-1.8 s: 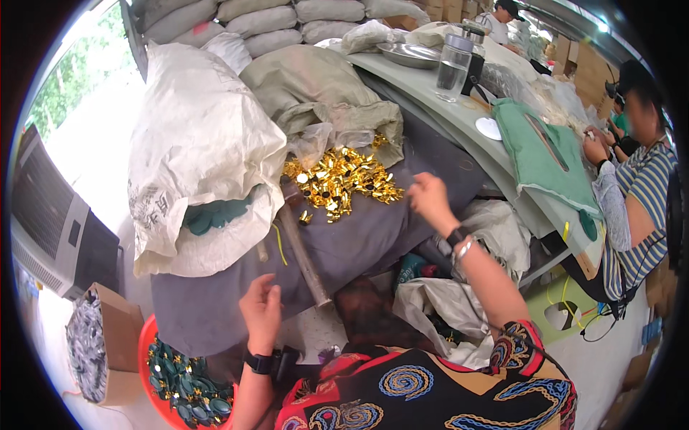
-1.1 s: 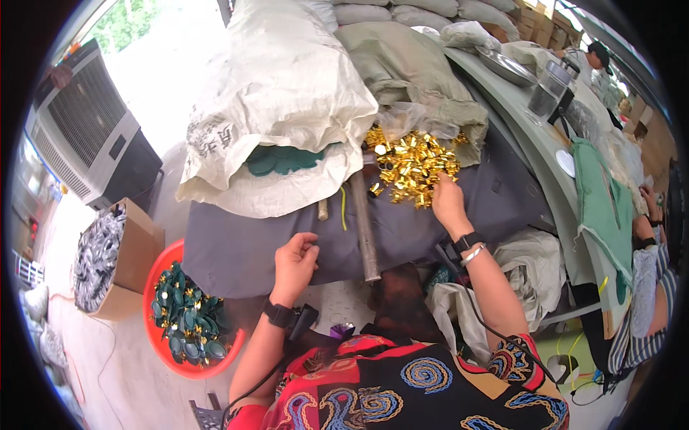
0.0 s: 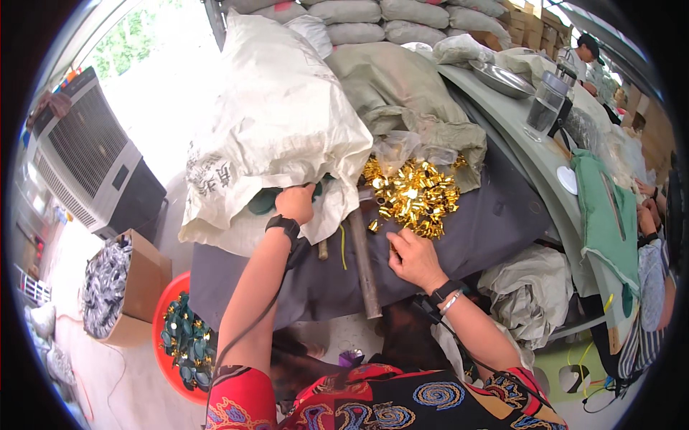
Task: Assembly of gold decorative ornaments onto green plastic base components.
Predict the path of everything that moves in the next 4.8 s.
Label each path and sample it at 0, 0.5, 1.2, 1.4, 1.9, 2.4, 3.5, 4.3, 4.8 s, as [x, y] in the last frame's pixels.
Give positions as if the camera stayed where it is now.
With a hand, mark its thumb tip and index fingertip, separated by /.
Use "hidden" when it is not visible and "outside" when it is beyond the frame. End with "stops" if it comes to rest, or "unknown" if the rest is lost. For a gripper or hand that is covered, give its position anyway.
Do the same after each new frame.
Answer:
green plastic disc base: hidden [293, 209] [319, 307] [325, 307] [328, 293] [330, 308] hidden hidden hidden
gold ornament: hidden [396, 243] [338, 299] [345, 305] [345, 294] [344, 309] hidden hidden hidden
left hand: [305, 199]/[309, 192] [295, 222]/[290, 223] [326, 314]/[334, 311] [333, 319]/[339, 312] [342, 315]/[332, 296] [333, 321]/[339, 320] [184, 311]/[176, 305] [275, 194]/[260, 183] [277, 228]/[259, 221]
right hand: [394, 250]/[394, 237] [397, 249]/[397, 238] [341, 310]/[334, 295] [347, 314]/[340, 298] [342, 301]/[339, 295] [345, 319]/[340, 303] [382, 232]/[379, 221] [378, 243]/[375, 230] [375, 232]/[374, 224]

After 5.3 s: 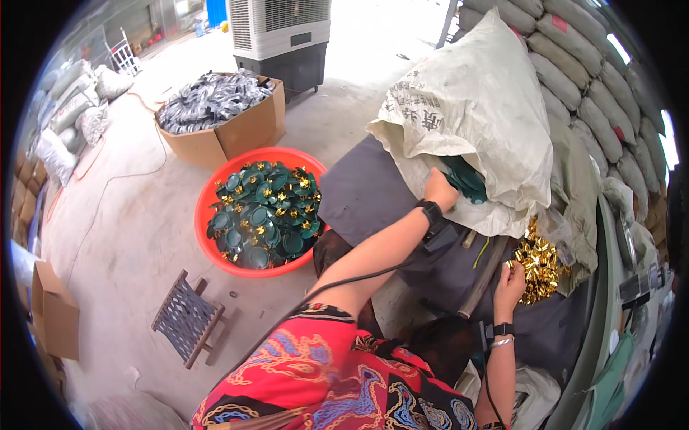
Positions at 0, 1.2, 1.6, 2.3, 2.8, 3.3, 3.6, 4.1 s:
green plastic disc base: hidden [456, 267] [461, 283] [450, 276] [449, 281] [303, 151] hidden hidden
gold ornament: [510, 264] [473, 279] [472, 290] [466, 284] [379, 203] [310, 145] hidden hidden
left hand: [452, 191]/[443, 182] [454, 280]/[456, 279] [458, 291]/[453, 287] [448, 289]/[448, 290] [435, 308]/[445, 290] [304, 155]/[303, 151] [341, 160]/[337, 149] [447, 181]/[441, 166]
right hand: [507, 267]/[512, 264] [465, 290]/[475, 271] [471, 299]/[474, 285] [455, 293]/[462, 278] [450, 294]/[446, 296] [486, 284]/[481, 278] [495, 278]/[493, 277] [511, 286]/[519, 281]

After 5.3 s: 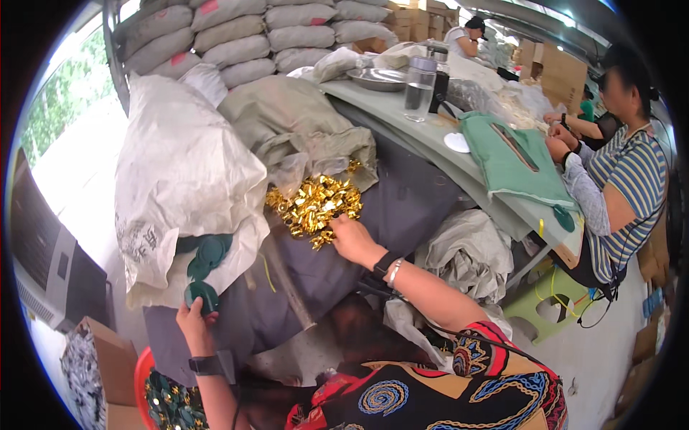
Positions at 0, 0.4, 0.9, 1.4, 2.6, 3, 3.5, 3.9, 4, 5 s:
green plastic disc base: [201, 297] [210, 303] [211, 302] [273, 324] [146, 384] hidden hidden hidden hidden hidden
gold ornament: hidden [338, 237] [327, 235] [292, 321] [139, 379] hidden hidden hidden hidden hidden
green plastic disc base: hidden hidden hidden hidden hidden hidden [197, 271] [223, 287] [235, 301] [266, 323]
gold ornament: hidden hidden hidden hidden hidden hidden [327, 244] [323, 238] [308, 255] [281, 321]
left hand: [198, 295]/[199, 292] [214, 306]/[213, 302] [212, 304]/[212, 302] [284, 334]/[285, 332] [137, 385]/[137, 384] [161, 338]/[157, 332] [225, 255]/[214, 248] [221, 291]/[228, 298] [234, 306]/[241, 309] [279, 340]/[274, 335]
right hand: [338, 234]/[336, 231] [342, 245]/[334, 232] [329, 244]/[324, 231] [295, 331]/[285, 318] [336, 238]/[334, 221] [322, 245]/[319, 233] [325, 249]/[327, 236] [319, 249]/[316, 238] [309, 265]/[304, 254] [280, 328]/[278, 322]

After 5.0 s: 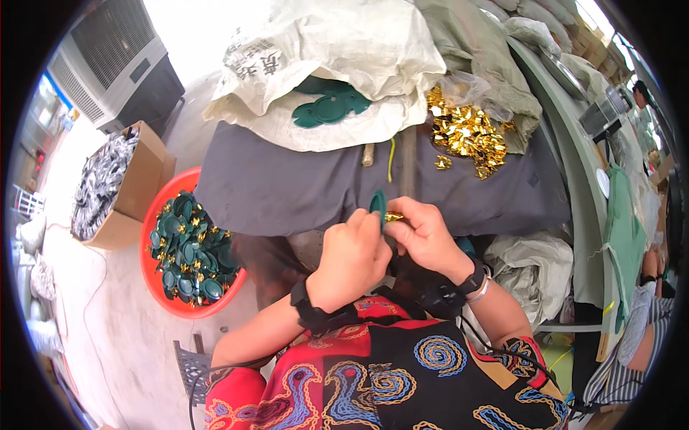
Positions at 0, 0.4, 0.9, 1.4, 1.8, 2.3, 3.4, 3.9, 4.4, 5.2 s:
green plastic disc base: [378, 210] [255, 180] hidden hidden hidden hidden hidden hidden hidden hidden
gold ornament: [393, 217] [273, 181] hidden hidden hidden hidden hidden hidden hidden hidden
green plastic disc base: hidden hidden hidden hidden [327, 136] [283, 129] [356, 237] [357, 240] [147, 252] hidden
gold ornament: [442, 162] [442, 162] [442, 162] [442, 162] [446, 173] [456, 187] [378, 232] [364, 229] hidden hidden
green plastic disc base: hidden hidden hidden hidden [345, 133] [329, 127] stops
left hand: [378, 235]/[379, 228] [266, 201]/[267, 197] [225, 152]/[219, 144] [336, 122]/[331, 93] [327, 146]/[325, 127] [278, 133]/[276, 131] [360, 221]/[362, 222] [351, 224]/[348, 211] [153, 261]/[153, 254] [326, 129]/[319, 113]
right hand: [388, 224]/[389, 216] [406, 210]/[394, 202] [453, 180]/[454, 176] [470, 186]/[479, 169] [446, 175]/[447, 163] [458, 188]/[461, 179] [376, 239]/[371, 224] [361, 231]/[351, 228] [424, 187]/[414, 183] [453, 176]/[452, 177]

